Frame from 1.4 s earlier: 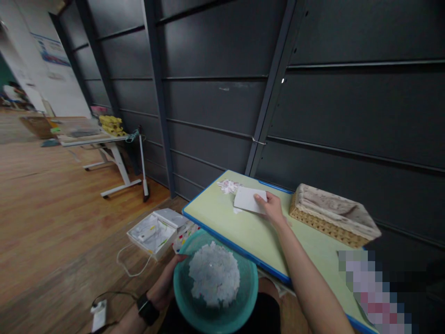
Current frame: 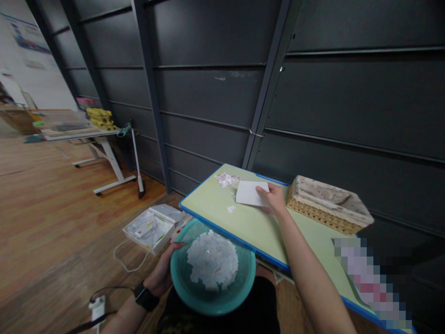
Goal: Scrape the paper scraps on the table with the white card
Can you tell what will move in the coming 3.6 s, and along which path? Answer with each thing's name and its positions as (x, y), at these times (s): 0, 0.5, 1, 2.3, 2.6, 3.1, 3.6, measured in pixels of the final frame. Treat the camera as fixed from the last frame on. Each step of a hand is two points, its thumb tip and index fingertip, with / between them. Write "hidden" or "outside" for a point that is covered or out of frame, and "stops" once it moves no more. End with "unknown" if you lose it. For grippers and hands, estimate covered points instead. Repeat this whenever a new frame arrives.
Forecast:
white card: (252, 193) (242, 202) (236, 210) (231, 206) (224, 212) (254, 186) (261, 185)
teal plastic basin of shredded paper: (213, 266) (215, 265) (215, 266) (212, 257) (211, 258) (212, 259) (213, 263)
small clump of white paper scraps: (231, 209) (225, 218) hidden (222, 217) hidden hidden hidden
left hand: (188, 246)/(188, 248) (188, 244)/(194, 245) (187, 244)/(194, 245) (186, 244)/(194, 240) (185, 243)/(193, 240) (187, 245)/(192, 243) (188, 245)/(192, 246)
right hand: (258, 188)/(257, 189) (246, 198)/(247, 199) (242, 206)/(243, 206) (237, 205)/(244, 207) (233, 210)/(237, 211) (261, 183)/(257, 186) (266, 183)/(269, 183)

